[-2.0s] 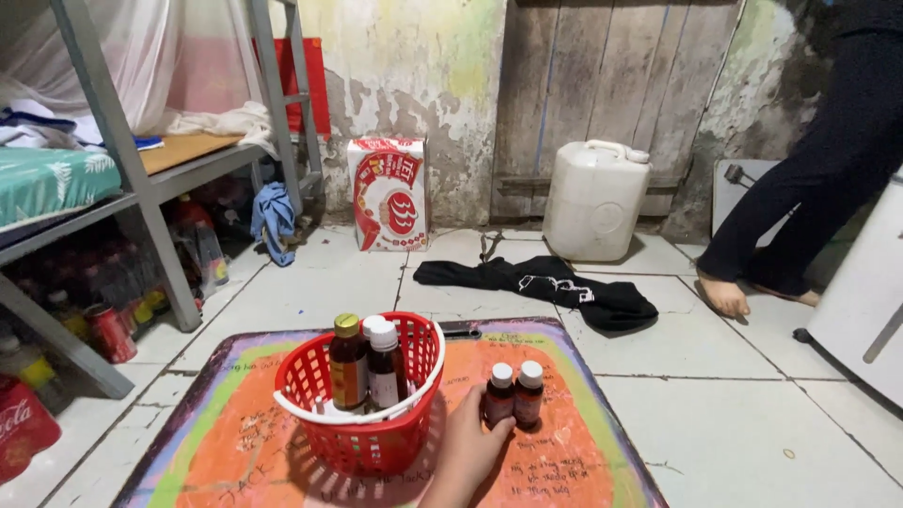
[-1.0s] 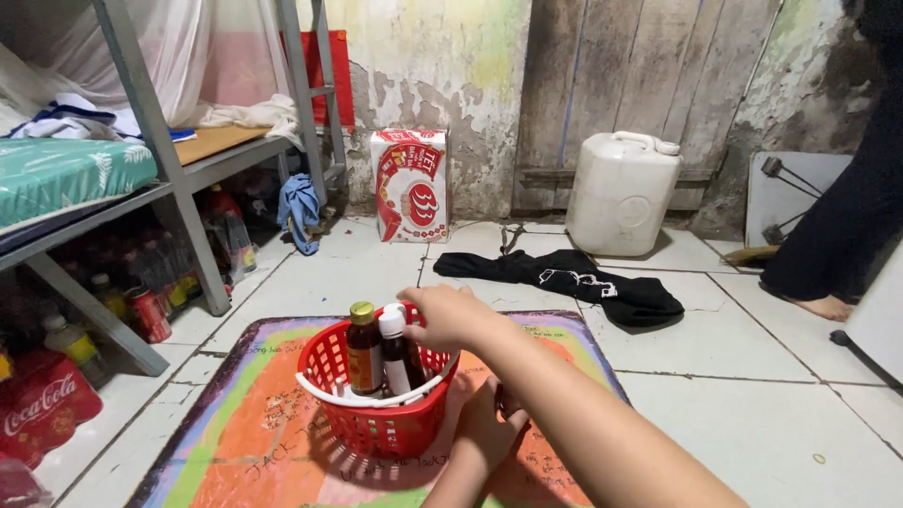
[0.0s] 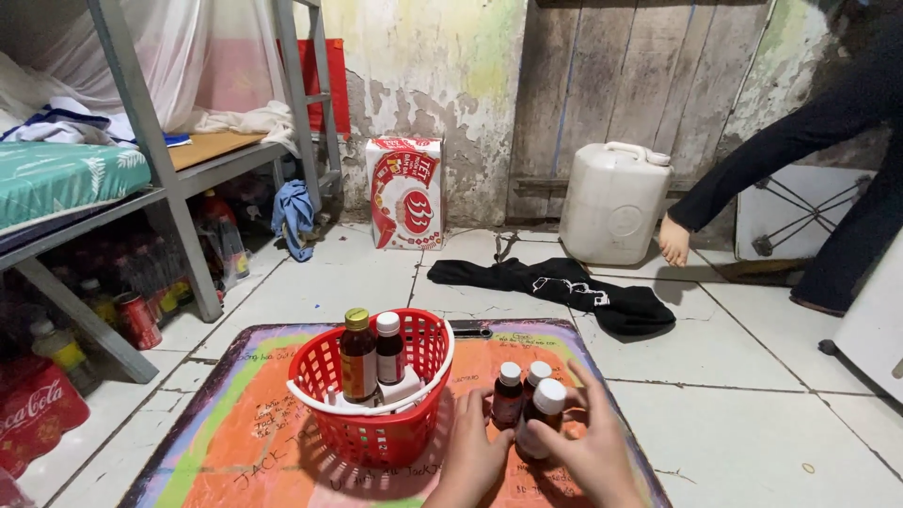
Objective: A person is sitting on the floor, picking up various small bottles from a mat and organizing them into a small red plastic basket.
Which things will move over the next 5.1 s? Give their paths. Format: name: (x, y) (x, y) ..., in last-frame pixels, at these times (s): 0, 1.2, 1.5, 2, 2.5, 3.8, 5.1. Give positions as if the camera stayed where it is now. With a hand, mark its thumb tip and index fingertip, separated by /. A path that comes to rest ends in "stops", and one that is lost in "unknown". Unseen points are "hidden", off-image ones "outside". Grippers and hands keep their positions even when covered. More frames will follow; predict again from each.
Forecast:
brown bottle with yellow cap: (358, 357) (357, 337) (413, 377) (522, 457) hidden (483, 423) (375, 362)
larger brown bottle with white cap: (542, 419) (534, 420) (534, 420) (607, 418) (570, 418) (571, 405) (571, 405)
small dark bottle with white cap: (389, 349) (385, 306) (500, 332) (547, 425) (537, 418) (382, 328) (408, 347)
left hand: (507, 437)/(496, 397) (391, 277)/(358, 279) (502, 295)/(471, 290) (578, 416)/(545, 393) (555, 392)/(533, 352) (513, 442)/(484, 402) (397, 368)/(381, 286)
right hand: (534, 429)/(571, 362) (560, 399)/(568, 377) (559, 429)/(590, 380) (585, 421)/(616, 396) (562, 419)/(563, 391) (384, 321)/(394, 308) (407, 343)/(413, 317)

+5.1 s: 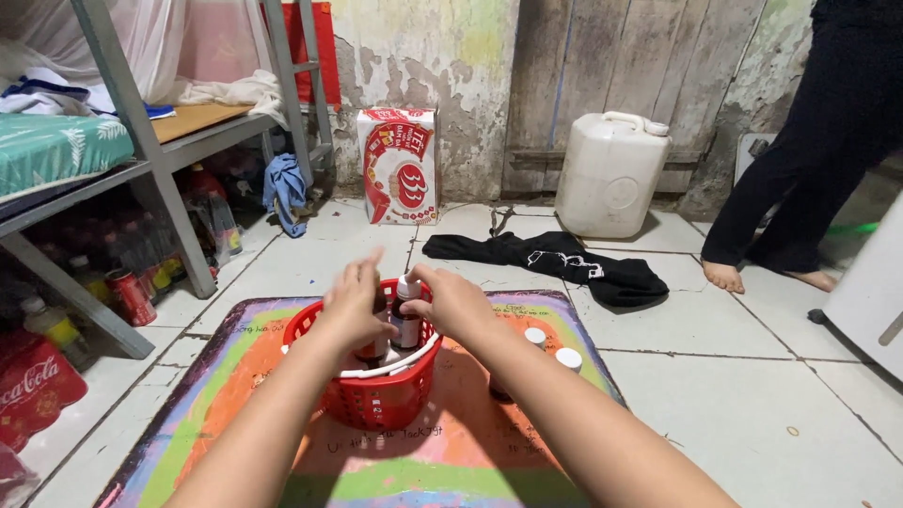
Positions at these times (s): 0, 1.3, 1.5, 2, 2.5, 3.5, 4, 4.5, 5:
brown bottle with yellow cap: (374, 327) (377, 338) (372, 341) (372, 342) (371, 322) (365, 303) (367, 299) (374, 302) (371, 305)
larger brown bottle with white cap: (566, 370) (428, 319) (422, 330) (400, 308) stops
small dark bottle with white cap: (501, 381) (501, 381) (501, 381) (500, 375) (490, 270) (392, 301) (421, 317) (476, 315) (482, 328)
small reddish-brown bottle with white cap: (533, 347) (533, 347) (533, 347) (527, 327) (520, 308) (395, 338) stops
small dark bottle with white cap: (406, 312) (413, 316) (407, 320) (402, 315) (361, 346) (361, 346) (361, 346) hidden hidden
left hand: (395, 334)/(378, 253) (403, 288)/(413, 283) (404, 289)/(414, 279) (403, 290)/(408, 282) (377, 261)/(398, 260) (382, 278)/(382, 273) (387, 299)/(383, 277) (390, 289)/(384, 280) (379, 287)/(366, 277)
right hand: (405, 308)/(410, 283) (423, 321)/(436, 284) (421, 328)/(430, 298) (483, 377)/(484, 327) (512, 243)/(519, 254) (384, 307)/(394, 278) (421, 323)/(433, 299) (467, 309)/(485, 286) (392, 319)/(402, 281)

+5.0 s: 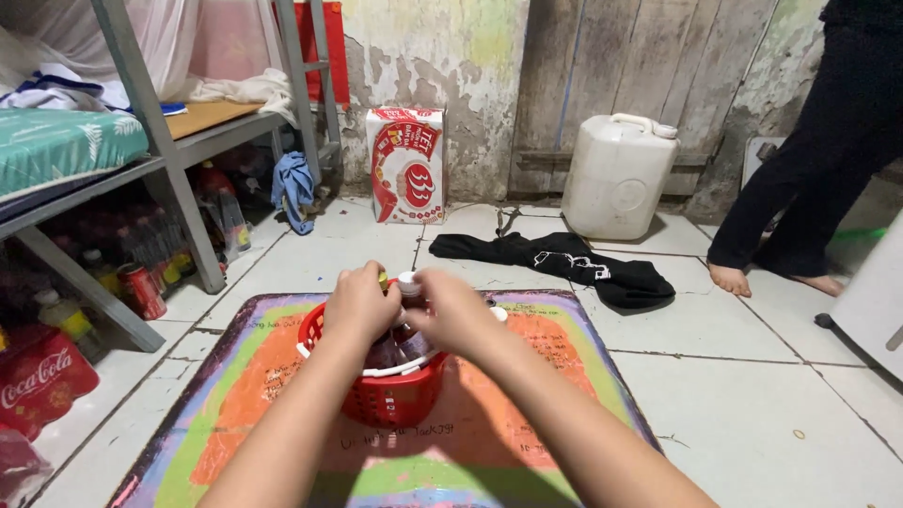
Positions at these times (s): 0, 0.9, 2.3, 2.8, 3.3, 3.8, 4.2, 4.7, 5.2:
brown bottle with yellow cap: (384, 303) (388, 324) (525, 344) (519, 347) (519, 347) (519, 347) (519, 347) (519, 347) (521, 355)
larger brown bottle with white cap: (409, 298) (409, 298) (409, 298) (409, 298) (409, 298) (411, 314) (553, 241) (556, 350) hidden
small reddish-brown bottle with white cap: (411, 340) (526, 344) hidden hidden hidden hidden hidden hidden hidden
small dark bottle with white cap: hidden hidden hidden (490, 360) (485, 355) (488, 357) (487, 357) (485, 360) (490, 385)
left hand: (392, 285)/(379, 276) (404, 285)/(374, 293) (546, 343)/(512, 288) (531, 378)/(477, 326) (525, 375)/(477, 322) (529, 378)/(484, 337) (524, 378)/(488, 327) (518, 382)/(488, 324) (506, 405)/(490, 348)
right hand: (406, 318)/(416, 280) (518, 334)/(532, 307) (582, 319)/(549, 323) (567, 320)/(538, 319) (567, 302)/(540, 301) (426, 292)/(409, 282) (591, 243)/(596, 216) (564, 340)/(555, 317) (518, 348)/(526, 313)

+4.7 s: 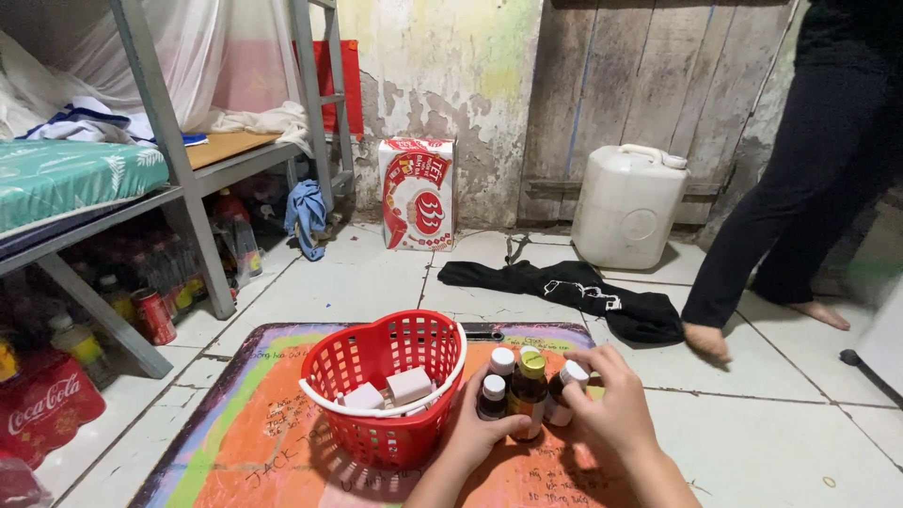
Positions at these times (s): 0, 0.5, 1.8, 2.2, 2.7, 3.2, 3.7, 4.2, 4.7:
brown bottle with yellow cap: (528, 394) (529, 397) (422, 344) stops
larger brown bottle with white cap: (564, 394) hidden (561, 382) (556, 389) (559, 388) (560, 387) (559, 386) (555, 387) (437, 357)
small dark bottle with white cap: (501, 370) (501, 370) (501, 370) (501, 370) (467, 372) (434, 374) (348, 375) (351, 388) (350, 391)
small reddish-brown bottle with white cap: hidden hidden (528, 380) (528, 380) (530, 381) (456, 337) (383, 361) (377, 372) (373, 375)
small dark bottle with white cap: (491, 401) (495, 433) hidden hidden (392, 358) stops
left hand: (526, 425)/(495, 363) (511, 454)/(496, 391) (410, 345)/(394, 309) (422, 330)/(397, 269) (548, 380)/(524, 356) (462, 310)/(434, 299) (388, 332)/(365, 326) (385, 348)/(364, 336) (386, 359)/(361, 345)
right hand: (573, 384)/(564, 358) (525, 390)/(533, 354) (430, 327)/(435, 301) (536, 401)/(554, 350) (542, 399)/(559, 365) (543, 392)/(555, 374) (534, 385)/(554, 373) (525, 391)/(557, 356) (423, 376)/(432, 321)

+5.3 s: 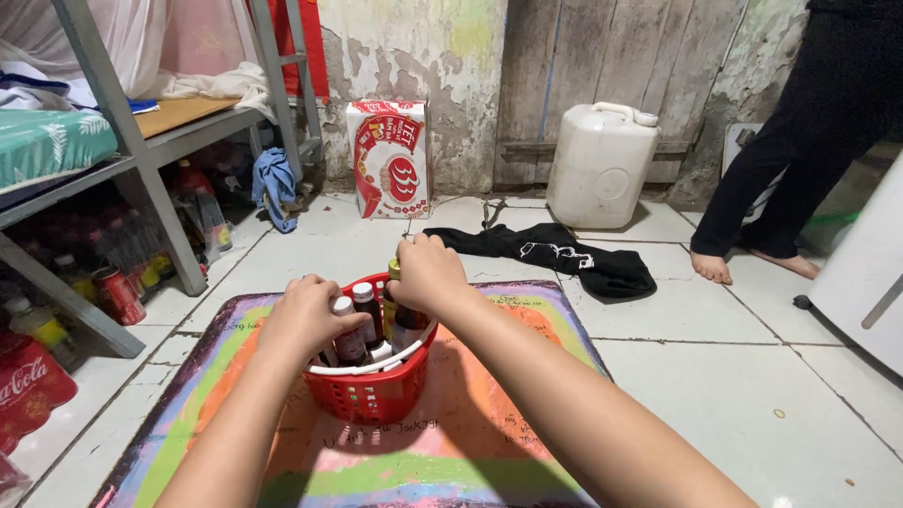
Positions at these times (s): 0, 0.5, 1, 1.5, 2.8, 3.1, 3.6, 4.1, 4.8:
brown bottle with yellow cap: (394, 294) (428, 235) (526, 330) stops
larger brown bottle with white cap: (411, 319) (398, 313) (398, 313) (398, 313) (398, 313) (398, 313) (377, 308) (386, 299) (548, 364)
small reddish-brown bottle with white cap: (347, 333) (346, 334) (343, 330) (350, 263) (494, 339) stops
small dark bottle with white cap: (367, 315) (367, 315) (367, 315) (367, 315) (367, 316) (367, 322) (349, 332) stops
left hand: (360, 321)/(336, 307) (361, 319)/(336, 307) (364, 317)/(327, 312) (369, 250)/(333, 242) (367, 324)/(362, 276) (373, 308)/(359, 289) (347, 302)/(336, 303) (354, 316)/(338, 318) (357, 321)/(337, 310)
right hand: (393, 283)/(406, 260) (453, 216)/(476, 200) (523, 309)/(543, 290) (546, 323)/(529, 325) (552, 321)/(536, 319) (556, 306)/(558, 291) (373, 328)/(376, 276) (374, 299)/(391, 268) (547, 358)/(565, 332)

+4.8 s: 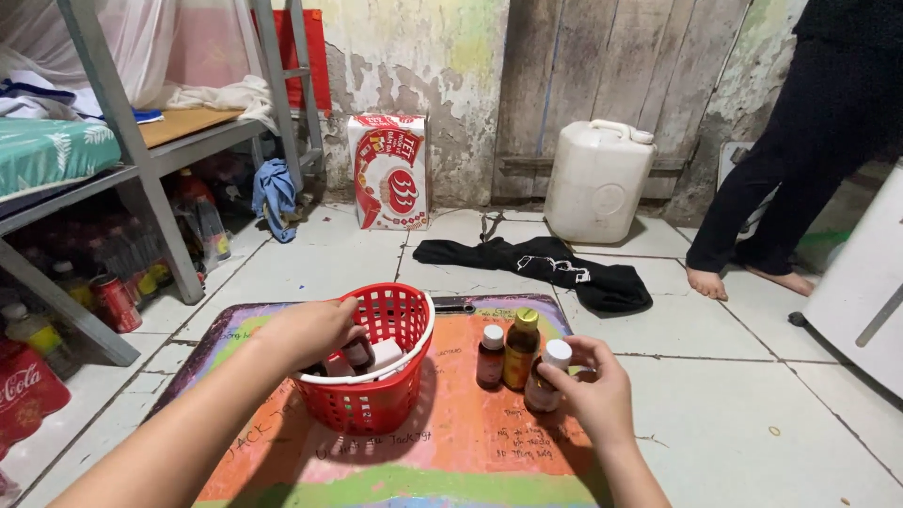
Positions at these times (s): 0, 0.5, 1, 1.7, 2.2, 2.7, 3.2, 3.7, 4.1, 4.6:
larger brown bottle with white cap: (547, 377) (545, 379) (545, 374) (545, 374) (545, 374) (543, 374) (396, 313) (351, 336) (349, 334) (358, 339)
small dark bottle with white cap: hidden hidden hidden (491, 374) (480, 361) (314, 319) (316, 331) hidden hidden hidden
small dark bottle with white cap: (356, 346) (455, 315) (515, 377) (512, 373) (512, 373) (512, 373) (512, 373) (512, 373) (512, 373) (506, 383)
left hand: (358, 332)/(339, 320) (470, 306)/(435, 292) (528, 364)/(505, 356) (524, 395)/(487, 331) (494, 377)/(478, 346) (329, 320)/(300, 279) (337, 355)/(321, 315) (344, 339)/(352, 286) (350, 321)/(348, 299) (361, 325)/(342, 303)
right hand: (546, 371)/(564, 345) (552, 364)/(562, 340) (587, 355)/(562, 339) (568, 357)/(556, 334) (566, 356)/(551, 339) (533, 377)/(551, 346) (364, 298)/(390, 279) (345, 333)/(357, 299) (474, 329)/(469, 324) (516, 394)/(497, 380)

